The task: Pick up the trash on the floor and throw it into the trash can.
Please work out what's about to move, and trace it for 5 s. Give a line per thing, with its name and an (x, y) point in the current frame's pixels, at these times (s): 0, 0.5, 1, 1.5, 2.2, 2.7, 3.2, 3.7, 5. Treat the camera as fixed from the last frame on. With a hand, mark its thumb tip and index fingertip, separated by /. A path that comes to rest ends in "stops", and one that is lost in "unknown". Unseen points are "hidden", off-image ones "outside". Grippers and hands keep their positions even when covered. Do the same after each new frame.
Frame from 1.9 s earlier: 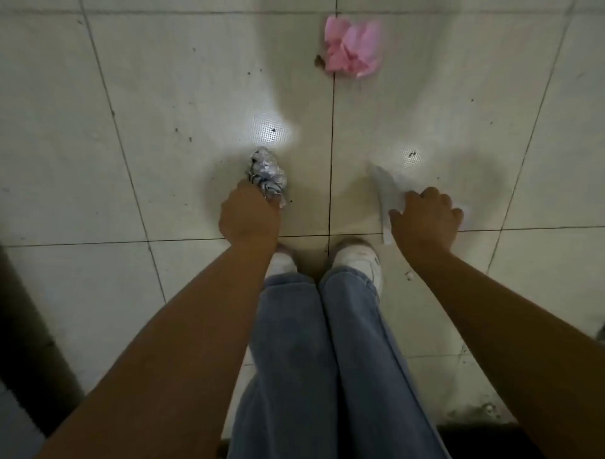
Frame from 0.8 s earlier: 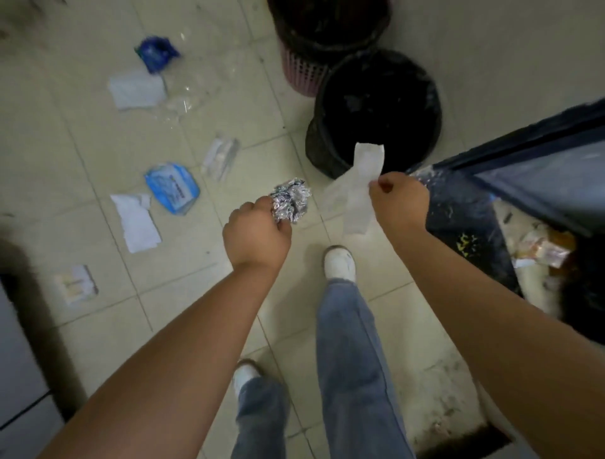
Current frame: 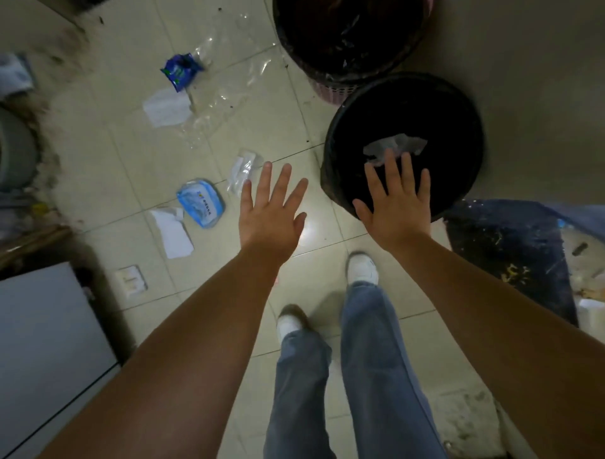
crumpled pink paper: (262, 277) (262, 277) (262, 277) (265, 271) (275, 231) (437, 170) (400, 185) stops
light blue wipes package: (200, 203) (200, 203) (200, 203) (205, 197) (231, 189) (381, 111) (399, 149) stops
left hand: (305, 205)/(300, 166) (149, 254)/(151, 225) (181, 253)/(187, 233) (199, 232)/(203, 219) (182, 209)/(187, 204) (298, 154)/(316, 136) (353, 161)/(353, 118) (130, 202)/(92, 165) (132, 283)/(123, 280)
right hand: (357, 196)/(370, 155) (204, 248)/(222, 216) (224, 283)/(243, 270) (253, 278)/(256, 276) (241, 239)/(246, 238) (437, 160)/(430, 166) (398, 180)/(413, 162) (166, 179)/(170, 125) (164, 230)/(169, 225)

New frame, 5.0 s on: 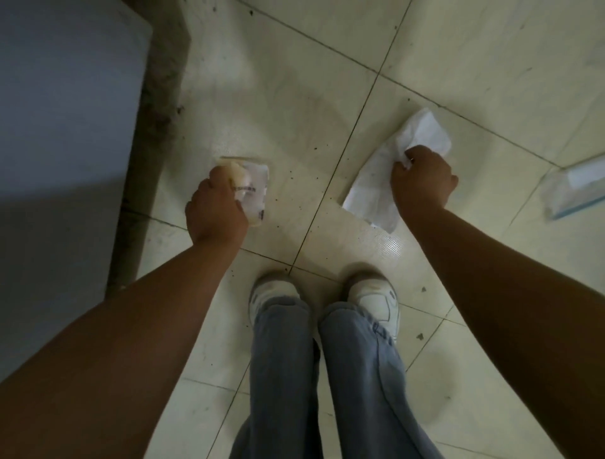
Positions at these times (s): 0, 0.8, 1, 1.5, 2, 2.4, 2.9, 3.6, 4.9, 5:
small white and yellow packet: (245, 189) hidden hidden outside hidden hidden hidden hidden hidden hidden
large white paper towel: (392, 172) outside outside outside outside outside stops
small clear zip bag: (575, 189) (575, 189) (575, 189) (575, 189) (575, 189) (575, 189) (575, 189) (577, 171) hidden hidden

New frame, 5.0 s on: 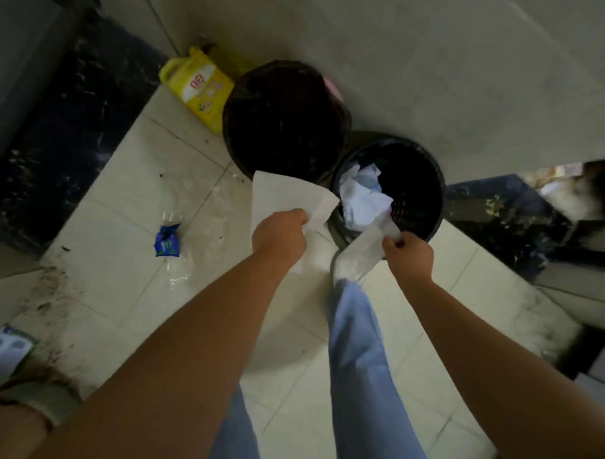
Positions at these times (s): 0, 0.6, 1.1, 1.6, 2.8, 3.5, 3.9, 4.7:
white rectangular tissue: (286, 203) (367, 192) stops
small clear zip bag: (365, 249) (349, 176) stops
dark blue Oreo wrapper: (167, 240) (167, 240) (167, 240) (167, 240) (131, 236) (253, 195) (368, 213) (370, 197)
large clear plastic bag: (199, 232) (199, 232) (199, 232) (199, 232) (173, 249) (303, 174) (409, 207) (391, 208)
left hand: (292, 224)/(303, 209) (359, 213)/(353, 207) (214, 238)/(207, 217) (82, 258)/(81, 248) (117, 240)/(119, 244) (228, 188)/(228, 189) (352, 205)/(354, 216) (352, 199)/(349, 201)
right hand: (391, 239)/(391, 251) (408, 216)/(411, 213) (290, 212)/(294, 181) (158, 247)/(178, 224) (186, 239)/(189, 240) (333, 228)/(332, 226) (414, 250)/(403, 255) (372, 220)/(371, 220)

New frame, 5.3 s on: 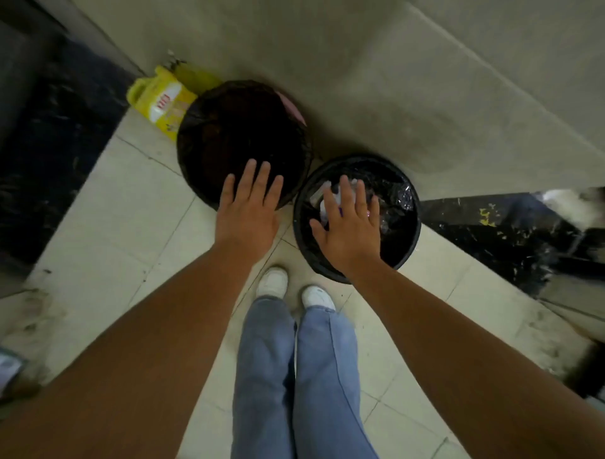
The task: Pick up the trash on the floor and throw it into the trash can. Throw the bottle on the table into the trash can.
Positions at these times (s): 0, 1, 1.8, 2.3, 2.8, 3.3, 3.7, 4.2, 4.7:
red and blue labeled bottle: hidden hidden hidden hidden hidden hidden hidden (219, 85) (258, 171)
clear bottle with purple cap: hidden hidden outside outside hidden hidden hidden (154, 93) (243, 175)

